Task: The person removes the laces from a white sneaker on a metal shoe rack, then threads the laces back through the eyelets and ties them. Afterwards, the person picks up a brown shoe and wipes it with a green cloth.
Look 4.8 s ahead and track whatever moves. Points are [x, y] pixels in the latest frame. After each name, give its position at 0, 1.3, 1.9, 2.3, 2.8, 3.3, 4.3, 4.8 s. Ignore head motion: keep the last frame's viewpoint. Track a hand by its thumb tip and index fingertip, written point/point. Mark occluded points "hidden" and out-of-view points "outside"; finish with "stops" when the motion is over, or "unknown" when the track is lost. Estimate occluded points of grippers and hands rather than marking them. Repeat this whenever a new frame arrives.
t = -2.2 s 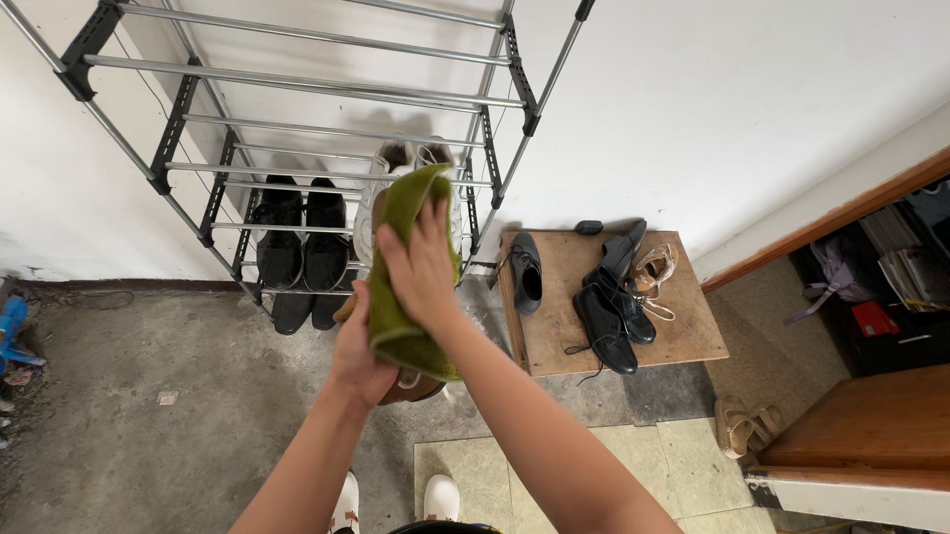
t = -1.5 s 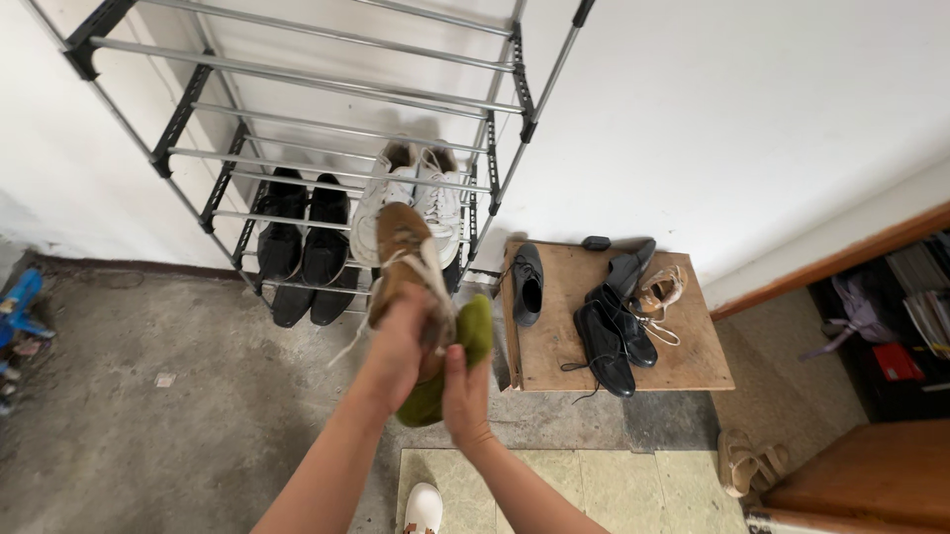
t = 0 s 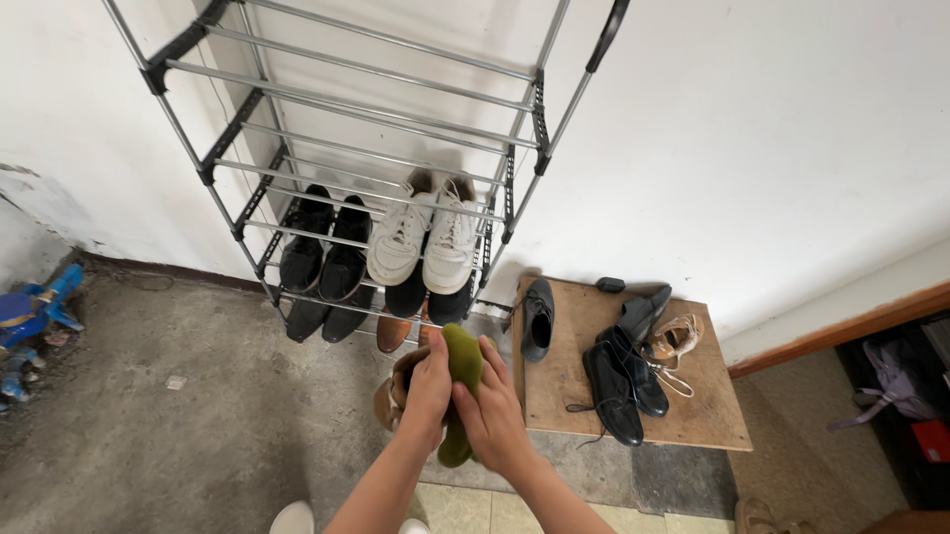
brown lace-up shoe: [404, 393] [147, 364] [143, 344] [186, 352] [202, 345] [247, 391] [216, 343] [168, 397]
green cloth: [460, 386] [227, 392] [135, 326] [224, 364] [210, 331] [244, 348] [228, 321] [157, 347]
left hand: [433, 334]/[465, 346] [202, 336]/[251, 363] [116, 291]/[186, 294] [136, 303]/[183, 293] [204, 311]/[225, 307] [233, 328]/[278, 323] [185, 304]/[214, 301] [123, 323]/[160, 316]
right hand: [461, 390]/[453, 362] [225, 325]/[236, 350] [125, 369]/[138, 325] [230, 433]/[218, 395] [210, 355]/[225, 330] [228, 394]/[242, 363] [229, 355]/[243, 317] [175, 413]/[153, 366]

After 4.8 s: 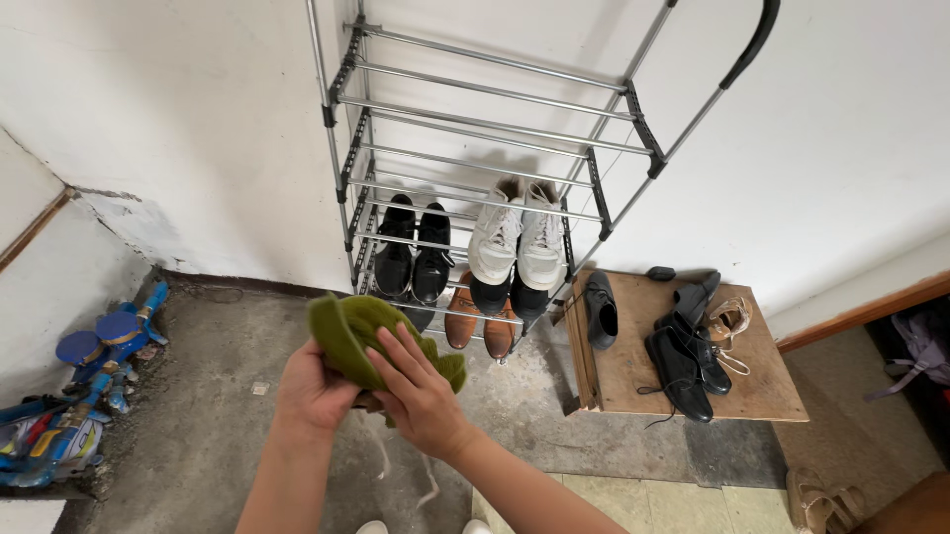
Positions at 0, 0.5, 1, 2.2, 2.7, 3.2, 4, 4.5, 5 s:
brown lace-up shoe: [356, 383] [324, 324] [296, 349] [375, 310] [321, 290] [214, 273] [140, 287] [98, 342] [116, 340]
green cloth: [371, 338] [436, 373] [326, 344] [399, 341] [351, 332] [242, 280] [133, 382] [212, 298] [163, 304]
left hand: [317, 322]/[342, 315] [269, 280]/[320, 286] [337, 333]/[351, 328] [356, 308]/[375, 314] [296, 307]/[308, 290] [146, 275]/[211, 253] [33, 265]/[147, 251] [68, 296]/[186, 266] [70, 302]/[196, 284]
right hand: [388, 392]/[374, 353] [450, 358]/[451, 336] [359, 336]/[346, 314] [391, 337]/[398, 317] [343, 341]/[352, 317] [232, 282]/[253, 257] [140, 318]/[161, 324] [158, 257]/[229, 210] [80, 361]/[161, 311]

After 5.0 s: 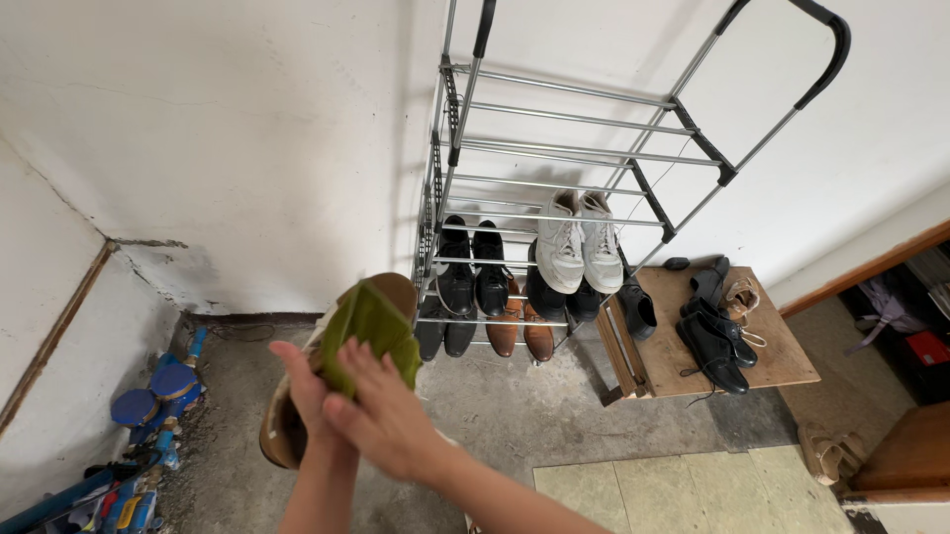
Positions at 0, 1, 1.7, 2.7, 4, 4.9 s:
brown lace-up shoe: [315, 378] [324, 377] [368, 383] [327, 399] [334, 372] [343, 357]
green cloth: [368, 338] [372, 326] [443, 300] [417, 332] [361, 351] [412, 414]
left hand: [273, 348]/[366, 317] [281, 348]/[363, 326] [370, 339]/[414, 339] [364, 344]/[387, 334] [295, 349]/[348, 329] [276, 348]/[337, 323]
right hand: [338, 399]/[348, 346] [355, 384]/[357, 344] [441, 300]/[441, 273] [393, 332]/[370, 322] [354, 427]/[342, 373] [430, 351]/[405, 342]

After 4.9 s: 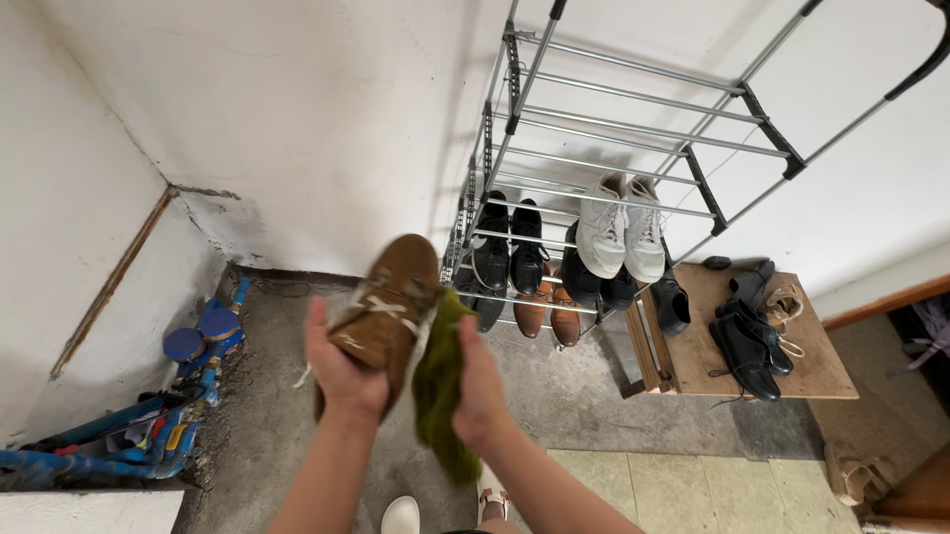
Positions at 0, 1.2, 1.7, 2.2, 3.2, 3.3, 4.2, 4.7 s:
brown lace-up shoe: [382, 319] [437, 336] [408, 279] [522, 348] [501, 308] [493, 309] [513, 304] [505, 271]
green cloth: [442, 383] [453, 265] [447, 324] [512, 266] [562, 320] [552, 300] [562, 263] [524, 347]
left hand: [321, 302]/[379, 286] [412, 307]/[437, 298] [390, 274]/[423, 273] [488, 304]/[516, 297] [538, 280]/[543, 310] [519, 271]/[535, 300] [522, 249]/[557, 253] [476, 230]/[485, 225]
right hand: [466, 324]/[442, 313] [447, 230]/[478, 200] [435, 365]/[440, 315] [512, 269]/[520, 237] [548, 340]/[546, 283] [546, 336]/[541, 289] [559, 294]/[556, 257] [528, 371]/[521, 370]

